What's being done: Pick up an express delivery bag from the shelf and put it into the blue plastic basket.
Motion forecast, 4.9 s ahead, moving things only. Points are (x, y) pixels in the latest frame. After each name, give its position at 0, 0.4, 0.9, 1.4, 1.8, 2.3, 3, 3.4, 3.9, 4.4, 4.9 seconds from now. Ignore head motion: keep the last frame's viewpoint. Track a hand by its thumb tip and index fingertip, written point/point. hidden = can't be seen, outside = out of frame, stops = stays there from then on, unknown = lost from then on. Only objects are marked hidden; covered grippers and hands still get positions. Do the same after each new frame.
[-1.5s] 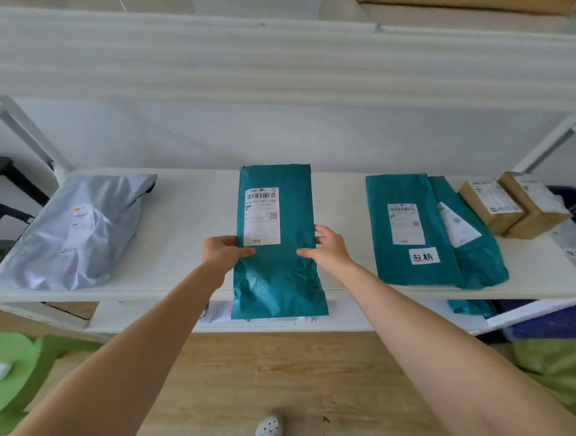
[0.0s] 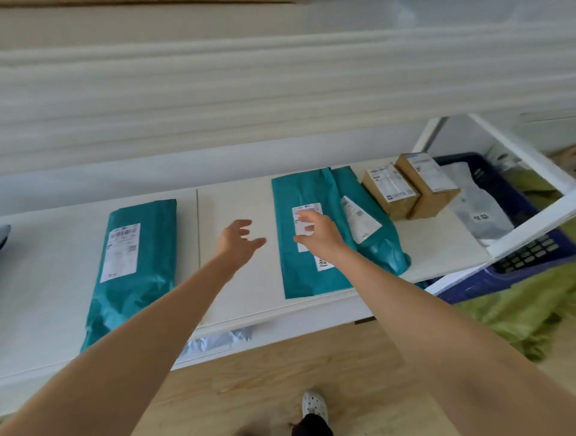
teal delivery bag with handwritten sticker: (311, 232) (311, 232) (323, 230) (326, 234) (324, 253) (297, 368) outside outside outside outside outside
left hand: (266, 237)/(252, 222) (305, 244)/(286, 228) (306, 239)/(282, 232) (308, 243)/(286, 236) (300, 264)/(277, 242) (264, 366)/(229, 324) outside/(334, 409) outside/(556, 384) outside outside outside
right hand: (295, 236)/(299, 212) (338, 231)/(343, 207) (338, 232)/(344, 209) (342, 237)/(347, 213) (352, 256)/(354, 227) (347, 350)/(351, 294) outside/(529, 403) outside outside outside outside

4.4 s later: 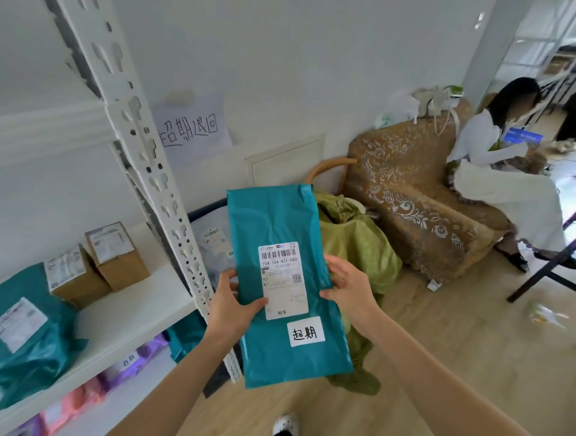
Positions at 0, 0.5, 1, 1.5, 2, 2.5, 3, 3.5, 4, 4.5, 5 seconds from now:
teal delivery bag with handwritten sticker: (286, 284) (277, 226) (263, 219) (255, 223) (245, 234) (241, 234) (241, 242) (242, 244) (239, 233) stops
left hand: (267, 297)/(243, 270) (262, 230)/(245, 219) (254, 221)/(238, 217) (249, 222)/(233, 221) (235, 231)/(223, 231) (230, 231)/(220, 217) (231, 238)/(223, 227) (230, 239)/(222, 227) (229, 224)/(218, 216) (238, 199)/(226, 192) (270, 205)/(252, 194)
right hand: (322, 297)/(319, 258) (301, 226)/(295, 202) (282, 209)/(275, 194) (270, 210)/(263, 201) (255, 217)/(251, 211) (247, 221)/(237, 210) (245, 229)/(235, 219) (247, 228)/(238, 217) (245, 215)/(238, 204) (255, 194)/(248, 181) (285, 199)/(276, 181)

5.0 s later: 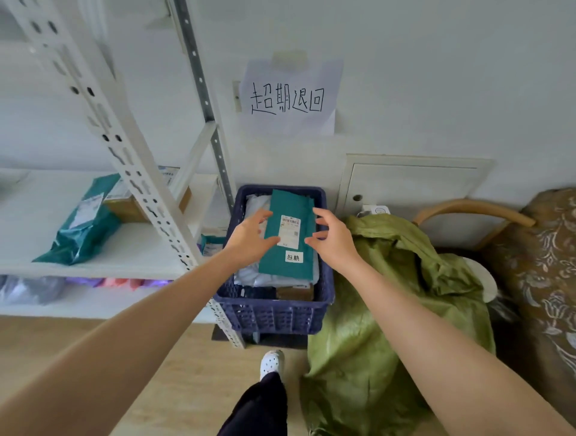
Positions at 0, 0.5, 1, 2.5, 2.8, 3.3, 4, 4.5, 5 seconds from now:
crumpled teal delivery bag with tilted label: (83, 223) (83, 223) (83, 223) (86, 216) (76, 224) (12, 246) outside outside outside
left hand: (279, 235)/(271, 210) (203, 272)/(189, 243) (59, 276)/(46, 250) (71, 224)/(70, 219) (60, 231)/(60, 230) outside outside outside outside
right hand: (308, 237)/(314, 208) (241, 276)/(246, 240) (117, 283)/(128, 250) (99, 222)/(113, 222) (90, 230)/(109, 222) (40, 252)/(49, 245) outside outside outside

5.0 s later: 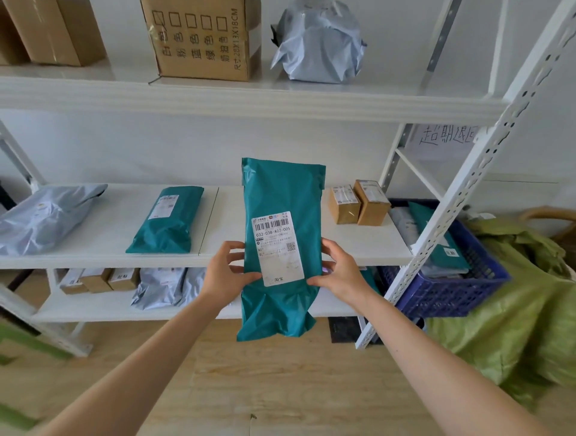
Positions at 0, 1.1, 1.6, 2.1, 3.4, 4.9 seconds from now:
crumpled teal delivery bag with tilted label: (281, 249) (216, 222) (219, 221) (224, 221) stops
small taped cardboard box: (344, 204) (344, 204) (344, 204) (344, 204) (344, 202) (319, 214)
left hand: (260, 276)/(247, 250) (202, 232)/(197, 221) (207, 225)/(203, 219) (208, 226)/(211, 216) (337, 212)/(332, 205) (316, 220)/(309, 207)
right hand: (303, 281)/(311, 239) (232, 236)/(241, 219) (233, 229)/(243, 219) (240, 228)/(250, 218) (349, 212)/(357, 201) (325, 222)/(332, 209)

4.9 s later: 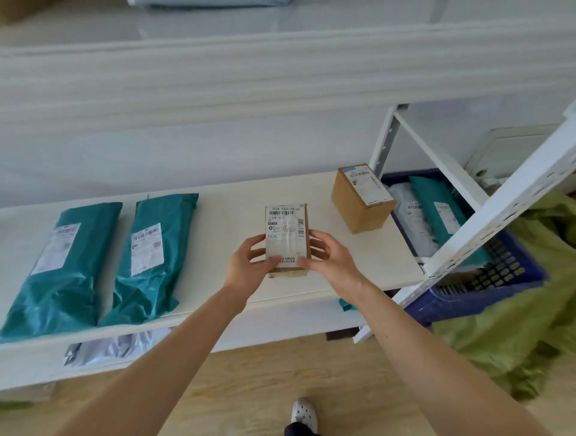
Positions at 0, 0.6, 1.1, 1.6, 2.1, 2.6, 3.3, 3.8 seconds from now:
small taped cardboard box: (287, 238) (231, 290) (205, 291) (219, 254) (228, 237) stops
left hand: (280, 258)/(268, 236) (211, 335)/(200, 289) (182, 352)/(171, 293) (209, 294)/(199, 254) (219, 256)/(212, 238) (207, 243)/(200, 218) (292, 231)/(285, 207) (356, 218)/(343, 201)
right hand: (295, 262)/(305, 232) (233, 346)/(249, 288) (203, 350)/(220, 288) (223, 286)/(233, 245) (235, 255)/(240, 228) (242, 242)/(250, 217) (311, 234)/(324, 209) (384, 216)/(393, 193)

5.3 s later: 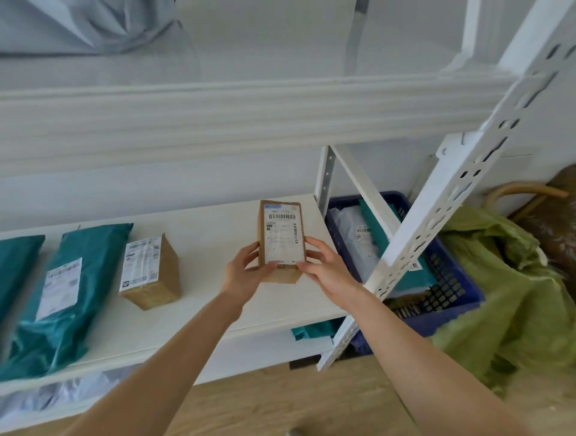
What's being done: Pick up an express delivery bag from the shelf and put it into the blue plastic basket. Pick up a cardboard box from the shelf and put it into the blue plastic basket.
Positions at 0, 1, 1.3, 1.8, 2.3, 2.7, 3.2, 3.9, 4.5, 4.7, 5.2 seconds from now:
larger cardboard box with blue-marked label: (282, 239) (235, 298) (225, 297) (211, 272) (220, 254) (221, 248) (224, 249) (224, 249) hidden hidden hidden
left hand: (276, 262)/(261, 241) (198, 390)/(186, 331) (191, 372)/(179, 323) (190, 300)/(181, 279) (208, 267)/(199, 256) (209, 265)/(199, 253) (95, 309)/(89, 285) outside outside outside outside
right hand: (296, 265)/(300, 239) (233, 390)/(254, 317) (223, 372)/(241, 304) (223, 302)/(225, 262) (234, 273)/(235, 244) (233, 266)/(240, 237) (144, 289)/(162, 255) outside outside outside outside

